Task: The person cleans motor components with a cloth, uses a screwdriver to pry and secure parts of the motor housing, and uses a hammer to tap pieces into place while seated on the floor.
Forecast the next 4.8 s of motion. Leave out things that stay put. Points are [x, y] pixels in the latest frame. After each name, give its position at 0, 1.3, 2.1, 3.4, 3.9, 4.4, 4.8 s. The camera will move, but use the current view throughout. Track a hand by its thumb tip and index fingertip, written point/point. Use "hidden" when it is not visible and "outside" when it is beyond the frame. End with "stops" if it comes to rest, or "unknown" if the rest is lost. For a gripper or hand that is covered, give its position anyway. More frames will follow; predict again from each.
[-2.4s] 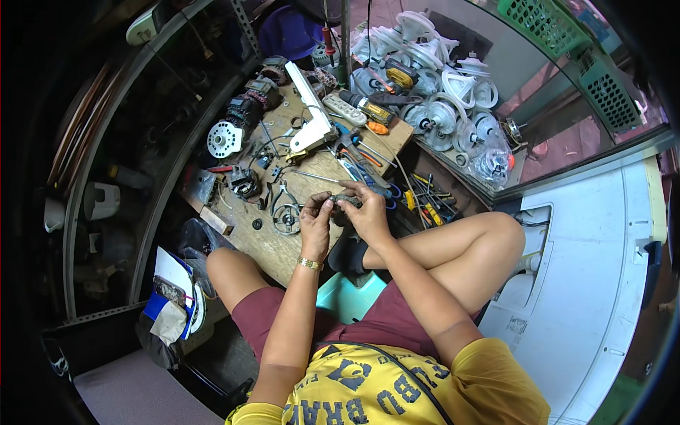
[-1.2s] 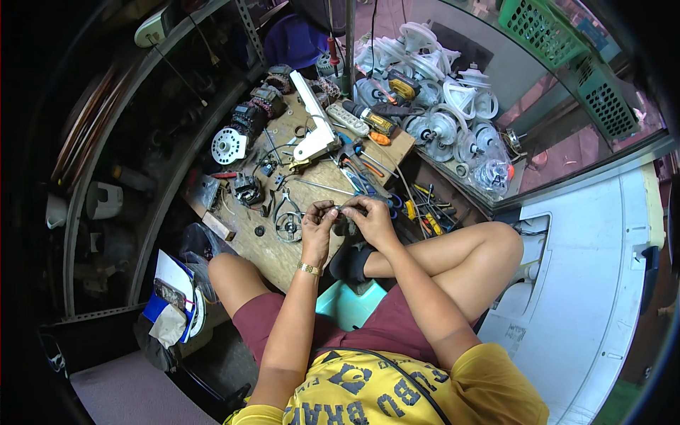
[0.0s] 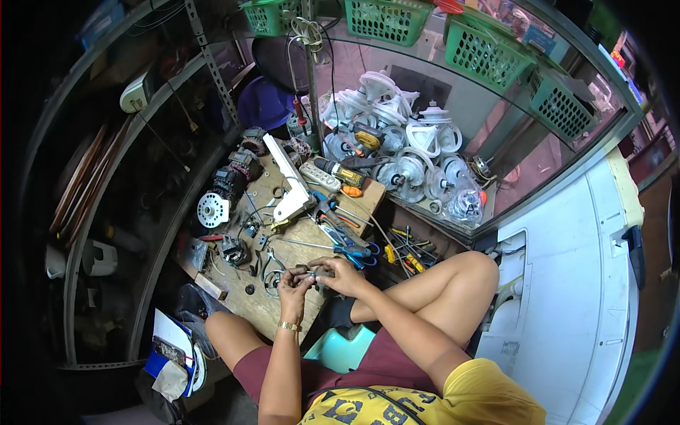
grey cleaning cloth: [323, 276] [328, 273] [324, 273] [354, 232] [346, 247] stops
small metal bushing: [312, 276] [314, 280] [315, 282] [273, 291] [271, 296] [273, 295] hidden
left hand: [313, 277]/[307, 271] [316, 277]/[318, 288] [315, 281]/[317, 282] [274, 290]/[264, 283] [277, 294]/[271, 291] [279, 292]/[272, 289] [258, 291]/[246, 285]
right hand: [316, 279]/[313, 270] [321, 285]/[318, 275] [319, 285]/[321, 278] [299, 279]/[295, 272] [283, 285]/[278, 280] [279, 279]/[277, 276] [289, 259]/[290, 256]

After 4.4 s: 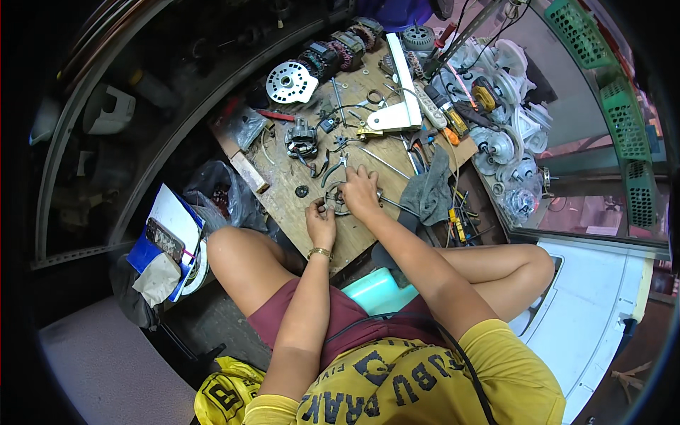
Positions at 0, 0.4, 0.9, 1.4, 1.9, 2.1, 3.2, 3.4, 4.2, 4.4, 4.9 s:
motor rotor with shaft: [376, 195] [374, 196] [378, 202] [370, 208] [368, 201] [369, 202] [382, 199] [382, 199] [362, 200] [359, 197] [374, 193]
black round bearing retainer: [302, 191] [304, 191] [345, 203] [358, 210] [363, 201] [363, 202] [362, 213] [362, 215] [346, 200] [342, 198] [366, 189]
left hand: [332, 207]/[323, 201] [309, 198]/[297, 186] [342, 197]/[342, 188] [349, 208]/[351, 203] [335, 196]/[319, 191] [338, 196]/[320, 194] [352, 212]/[351, 212] [351, 214]/[350, 213] [326, 205]/[316, 203] [323, 200]/[311, 193] [338, 197]/[319, 195]
right hand: [343, 194]/[341, 190] [368, 177]/[369, 174] [380, 208]/[381, 193] [362, 219]/[362, 202] [365, 212]/[368, 197] [363, 213]/[366, 198] [370, 222]/[375, 211] [372, 223]/[375, 217] [349, 212]/[349, 197] [345, 207]/[344, 192] [367, 200]/[370, 186]

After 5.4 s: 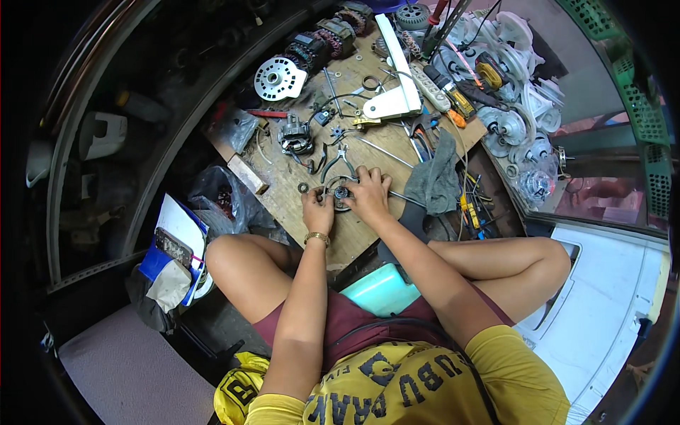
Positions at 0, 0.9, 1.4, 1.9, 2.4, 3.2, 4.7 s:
grey cleaning cloth: [435, 180] [435, 180] [435, 180] [435, 180] [435, 180] [435, 180] [444, 169]
motor rotor with shaft: [360, 190] [359, 190] [359, 190] [360, 189] [371, 188] [374, 187] [374, 160]
left hand: [330, 194]/[322, 191] [332, 195]/[321, 191] [332, 194]/[321, 191] [334, 196]/[322, 191] [332, 194]/[321, 186] [330, 196]/[317, 182] [309, 191]/[301, 189]
right hand: [346, 203]/[345, 187] [347, 203]/[344, 191] [347, 203]/[342, 191] [346, 200]/[344, 190] [347, 200]/[343, 192] [347, 200]/[347, 189] [401, 185]/[402, 181]

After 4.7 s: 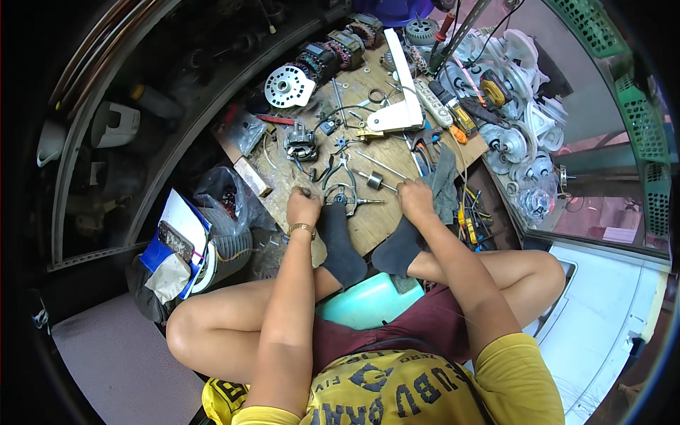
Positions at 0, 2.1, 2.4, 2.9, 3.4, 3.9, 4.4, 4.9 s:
grey cleaning cloth: [443, 183] [429, 87] [432, 94] stops
blue-handled screwdriver: hidden [444, 180] [436, 157] [441, 146] [420, 198] [397, 197] [388, 183] [379, 183]
claw hammer: hidden hidden hidden [462, 163] [438, 155] [439, 149] [447, 152] [462, 158]
left hand: [311, 196]/[303, 194] [449, 117]/[457, 82] [434, 179]/[440, 162] [452, 159]/[448, 155] [423, 207]/[423, 188] [398, 204]/[399, 187] [392, 193]/[389, 175] [381, 189]/[378, 173]
right hand: [401, 196]/[402, 193] [452, 139]/[451, 138] [464, 153]/[463, 152] [454, 164]/[450, 162] [435, 168]/[437, 146] [434, 155]/[443, 148] [447, 163]/[447, 178] [461, 176]/[449, 182]

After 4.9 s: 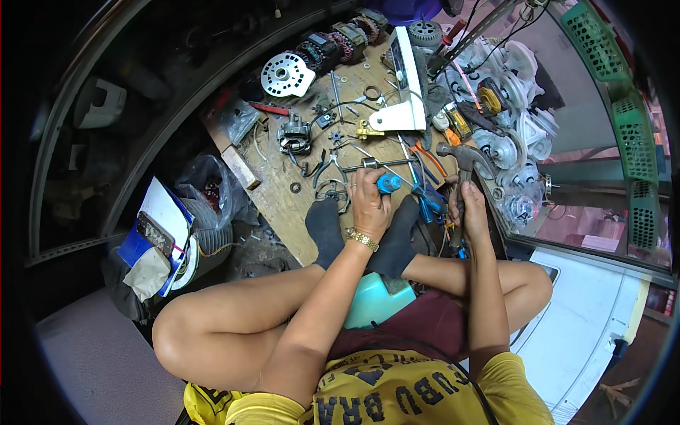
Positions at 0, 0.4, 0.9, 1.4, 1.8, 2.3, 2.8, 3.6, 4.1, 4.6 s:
blue-handled screwdriver: [387, 184] [395, 189] [393, 186] [315, 158] [308, 173] [317, 172] [315, 174] [327, 177] [303, 177] [321, 184]
claw hammer: [464, 165] [473, 180] [443, 196] [487, 171] [456, 164] [444, 158] [409, 158] [341, 151] [353, 158] [425, 160]
left hand: [382, 189]/[381, 173] [386, 191]/[387, 178] [384, 190]/[383, 176] [331, 164]/[316, 146] [327, 171]/[310, 158] [331, 171]/[316, 160] [330, 175]/[319, 162] [337, 177]/[328, 162] [324, 172]/[314, 160] [328, 183]/[327, 172]
right hand: [463, 182]/[449, 187] [468, 199]/[459, 193] [446, 210]/[441, 211] [485, 191]/[470, 193] [457, 185]/[442, 186] [443, 181]/[431, 186] [409, 182]/[408, 184] [347, 180]/[357, 154] [371, 187]/[375, 169] [424, 186]/[426, 180]

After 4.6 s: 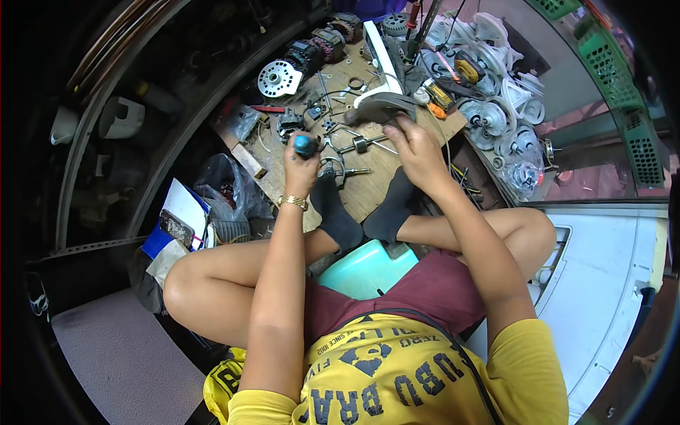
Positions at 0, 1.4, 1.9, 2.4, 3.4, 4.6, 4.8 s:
blue-handled screwdriver: [305, 146] [373, 175] [370, 174] [367, 170] [301, 140] [293, 143] [303, 142]
claw hammer: [382, 110] [437, 149] [431, 151] [429, 182] [419, 98] [300, 117] [299, 103]
left hand: [318, 153]/[314, 143] [370, 177]/[370, 166] [368, 175]/[367, 165] [367, 173]/[364, 165] [320, 146]/[307, 140] stops
right hand: [384, 129]/[391, 129] [437, 163]/[430, 171] [432, 165]/[425, 171] [421, 190]/[419, 178] [421, 114]/[416, 119] [313, 131]/[323, 120] [315, 122]/[321, 111]

